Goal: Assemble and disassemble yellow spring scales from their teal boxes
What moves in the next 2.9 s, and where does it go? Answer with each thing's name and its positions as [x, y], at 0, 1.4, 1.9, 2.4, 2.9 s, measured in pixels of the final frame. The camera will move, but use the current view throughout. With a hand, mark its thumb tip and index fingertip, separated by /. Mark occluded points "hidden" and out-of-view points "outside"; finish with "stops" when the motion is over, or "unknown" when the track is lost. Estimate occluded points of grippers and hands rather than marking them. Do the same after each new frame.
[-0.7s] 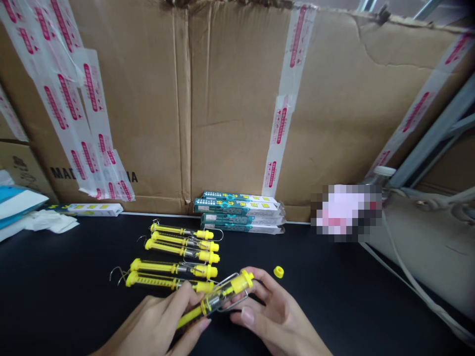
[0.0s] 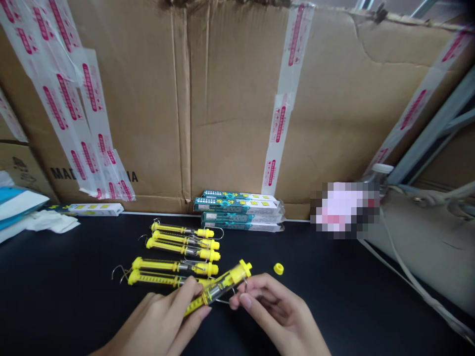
yellow spring scale: [206, 296] [211, 311] [207, 295] [210, 308] [201, 301]
metal wire handle: [232, 295] [227, 291] [249, 266] [247, 274] [246, 283]
yellow flanged end cap: [240, 272] [248, 293] [245, 281] [248, 294] [239, 294]
left hand: [201, 305]/[207, 296] [203, 318]/[208, 308] [204, 302]/[207, 293] unknown
right hand: [239, 295]/[240, 298] [238, 300]/[279, 334] [249, 295]/[251, 292] [248, 303]/[251, 291] [249, 303]/[248, 303]

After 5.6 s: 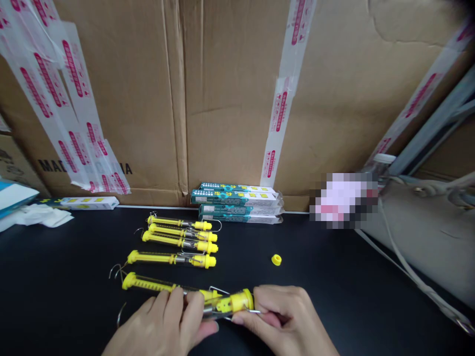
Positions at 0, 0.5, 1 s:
yellow flanged end cap: [242, 301] [241, 300] [237, 291]
right hand: [231, 308]/[282, 328] [232, 309]/[283, 328] [235, 306]/[264, 327]

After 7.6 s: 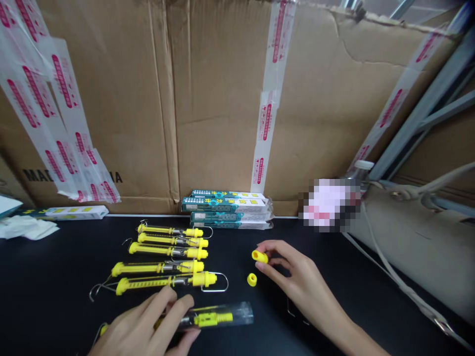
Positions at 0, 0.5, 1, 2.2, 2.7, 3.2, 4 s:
yellow spring scale: [190, 318] [171, 293] [155, 271] [185, 301] [188, 302] [186, 310] [181, 319]
yellow flanged end cap: [260, 257] [249, 260] [242, 261] [217, 234] stops
right hand: [259, 259]/[256, 255] [252, 264]/[246, 259] [258, 259]/[242, 251] [237, 237]/[219, 237] [230, 285]/[230, 264] [228, 295]/[230, 266] [228, 288]/[227, 290]

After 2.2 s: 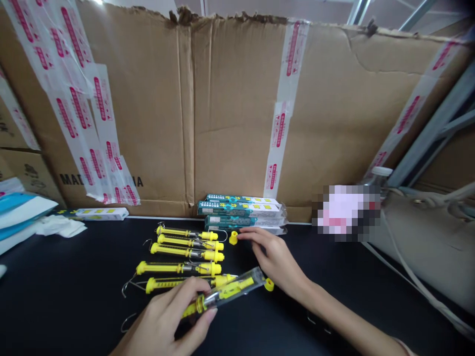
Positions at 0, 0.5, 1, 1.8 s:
yellow spring scale: [208, 300] [212, 300] [211, 307] [206, 315]
left hand: [206, 307]/[210, 297] [202, 313]/[218, 289] unknown
right hand: [253, 241]/[236, 240] [251, 286]/[249, 266] [252, 295]/[250, 268] [251, 288]/[248, 291]

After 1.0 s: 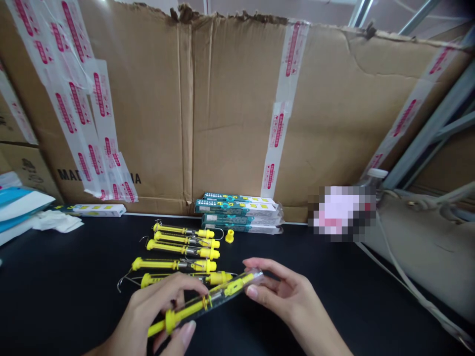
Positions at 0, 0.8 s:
right hand: [245, 291]/[244, 265] [244, 284]/[241, 287]

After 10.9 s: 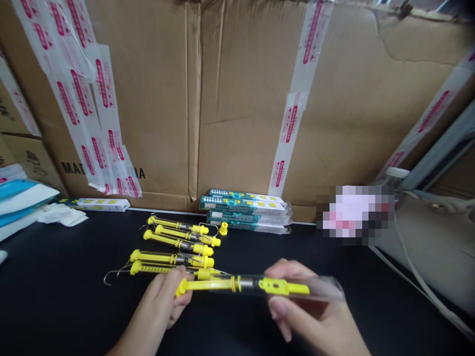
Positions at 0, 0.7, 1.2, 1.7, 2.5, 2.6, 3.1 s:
yellow spring scale: [232, 285] [210, 259] [216, 265] [218, 270] [217, 274] stops
clear plastic tube: [286, 288] [315, 229] [293, 229] [284, 218] [288, 216] [292, 217] [298, 219]
left hand: [195, 263]/[180, 299] [197, 267]/[196, 294] [200, 266]/[197, 298] [205, 267]/[199, 300] stops
right hand: [264, 295]/[265, 284] [319, 221]/[306, 217] [281, 238]/[286, 239] [276, 235]/[281, 225] [278, 232]/[285, 225] [280, 233]/[287, 228] [278, 227]/[276, 224]

